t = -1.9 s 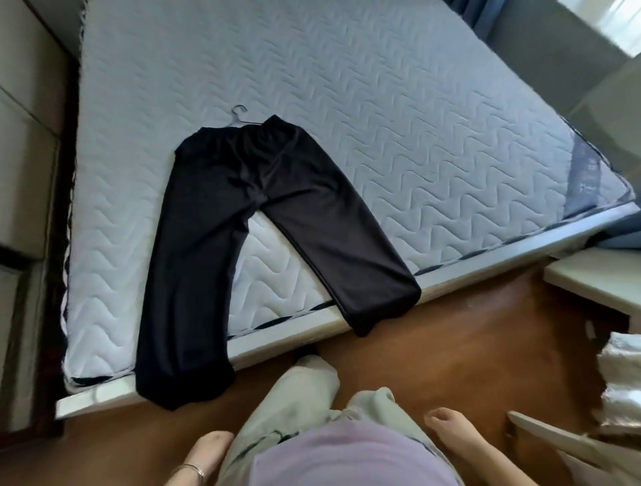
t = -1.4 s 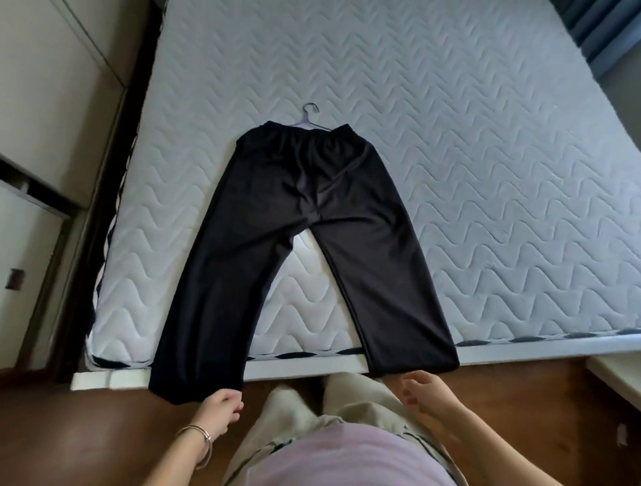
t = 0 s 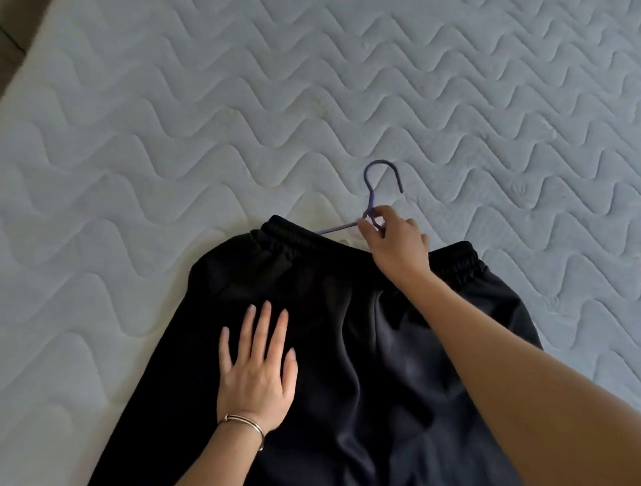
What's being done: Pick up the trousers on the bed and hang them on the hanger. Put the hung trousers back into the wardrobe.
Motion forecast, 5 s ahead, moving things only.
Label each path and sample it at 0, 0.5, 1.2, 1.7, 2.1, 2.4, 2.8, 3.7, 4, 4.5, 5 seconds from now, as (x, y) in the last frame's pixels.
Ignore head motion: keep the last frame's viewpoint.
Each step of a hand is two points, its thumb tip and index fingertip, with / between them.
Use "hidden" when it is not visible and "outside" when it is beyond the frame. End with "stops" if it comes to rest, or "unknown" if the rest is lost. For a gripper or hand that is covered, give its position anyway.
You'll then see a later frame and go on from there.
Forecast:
black drawstring trousers on purple hanger: (346, 391) outside hidden hidden hidden hidden hidden hidden hidden hidden hidden
left hand: (288, 342)/(276, 312) (310, 454)/(285, 374) unknown
right hand: (362, 213)/(367, 211) (515, 374)/(461, 360) unknown

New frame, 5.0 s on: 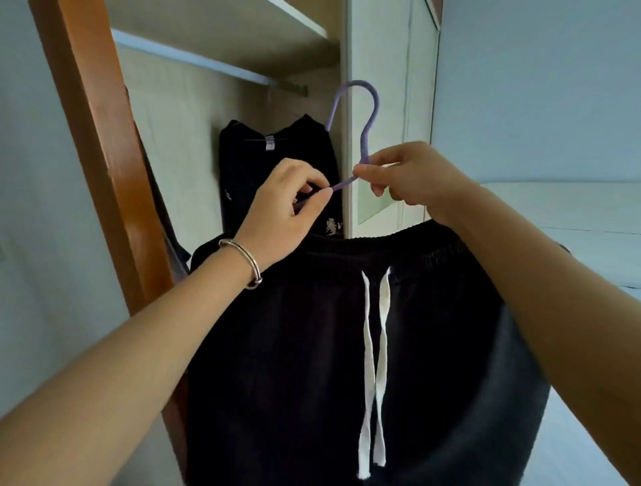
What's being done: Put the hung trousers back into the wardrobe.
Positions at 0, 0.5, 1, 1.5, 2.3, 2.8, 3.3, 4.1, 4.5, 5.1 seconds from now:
black drawstring trousers on purple hanger: (361, 371) (398, 296) (394, 259) (362, 223) (295, 202) (273, 201) (272, 201) (293, 155) (281, 146) (275, 160)
navy printed shorts on purple hanger: (255, 175) (255, 175) (255, 175) (255, 175) (255, 175) (255, 175) (255, 175) hidden hidden (324, 135)
left hand: (331, 190)/(329, 190) (361, 202)/(348, 219) (345, 170)/(341, 166) (336, 150)/(337, 154) (275, 143)/(272, 152) (229, 132)/(222, 157) (239, 133)/(229, 148) (276, 99)/(273, 102) (283, 98)/(284, 101) (269, 112)/(272, 114)
right hand: (354, 163)/(355, 181) (398, 151)/(395, 173) (389, 130)/(385, 148) (371, 137)/(374, 142) (296, 139)/(298, 145) (265, 135)/(271, 142) (282, 145)/(280, 135) (305, 109)/(304, 110) (285, 99)/(285, 98) (299, 120)/(303, 120)

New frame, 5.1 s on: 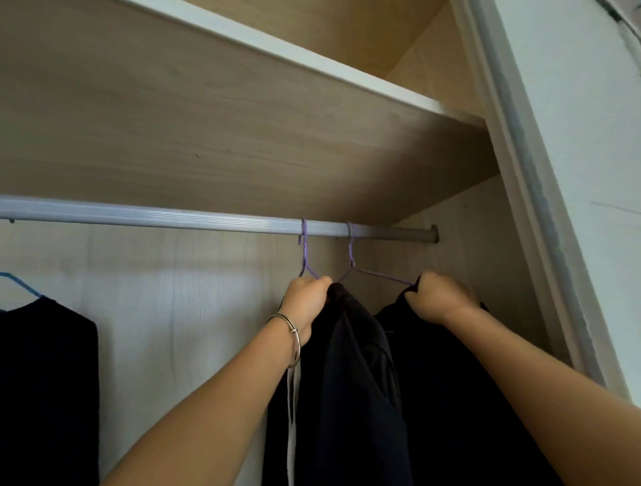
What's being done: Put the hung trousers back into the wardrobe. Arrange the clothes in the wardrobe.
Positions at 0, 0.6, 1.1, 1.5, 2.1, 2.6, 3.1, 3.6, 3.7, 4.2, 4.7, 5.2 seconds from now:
black Li-Ning T-shirt on blue hanger: (48, 396) (48, 396) (48, 396) (48, 396) outside outside outside outside stops
black drawstring trousers on purple hanger: (340, 401) (327, 434) (334, 475) (200, 397) (200, 397) (200, 397) (200, 397) (200, 397) (200, 397) (337, 424) (308, 426) outside
navy printed shorts on purple hanger: (456, 396) (423, 441) (313, 435) (313, 435) (313, 435) (313, 435) (313, 435) (313, 435) (313, 435) (439, 420) (412, 419) outside
left hand: (329, 285)/(329, 291) (322, 289)/(326, 295) (309, 339)/(320, 330) outside outside outside outside outside (139, 320)/(151, 293) (358, 287)/(352, 297) (314, 292)/(316, 294) (80, 299)/(87, 302)
right hand: (406, 292)/(420, 290) (346, 292)/(363, 310) (332, 294)/(345, 263) (172, 315)/(161, 310) outside outside outside (15, 312)/(25, 328) (186, 272)/(186, 279) (363, 310)/(364, 316) (339, 308)/(330, 311) (132, 327)/(122, 327)

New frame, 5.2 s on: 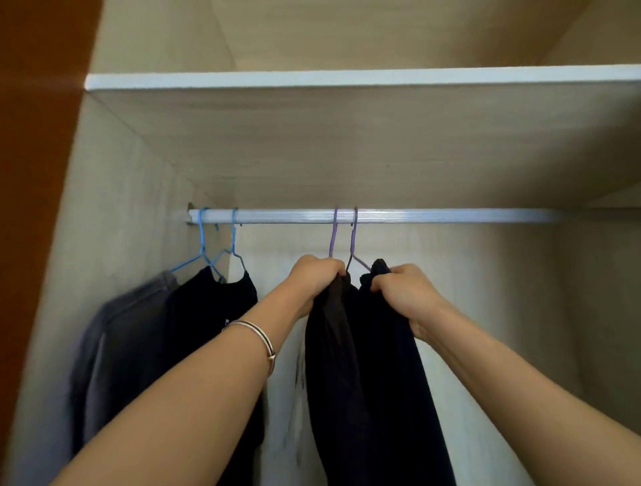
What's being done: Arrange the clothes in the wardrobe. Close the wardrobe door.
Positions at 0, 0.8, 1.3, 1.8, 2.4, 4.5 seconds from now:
black drawstring trousers on purple hanger: (339, 386) (232, 395) (236, 434) (246, 466) outside hidden
navy printed shorts on purple hanger: (399, 381) (280, 390) (295, 433) (302, 452) (341, 435) hidden
left hand: (344, 273)/(342, 274) (268, 275)/(269, 280) (276, 322)/(257, 268) outside outside unknown
right hand: (374, 292)/(371, 291) (310, 286)/(312, 288) (309, 332)/(304, 319) outside outside unknown

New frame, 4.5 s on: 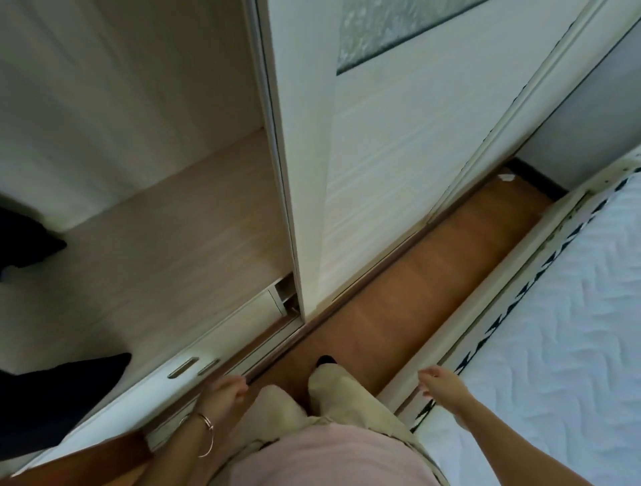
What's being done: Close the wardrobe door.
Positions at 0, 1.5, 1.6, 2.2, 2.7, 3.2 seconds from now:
white sliding wardrobe door with patterned glass strip: (401, 90) outside outside outside outside outside
left hand: (232, 383)/(234, 376) (245, 231)/(221, 200) (208, 252)/(175, 222) outside unknown
right hand: (421, 375)/(416, 380) (211, 123)/(188, 11) (146, 153)/(86, 41) unknown

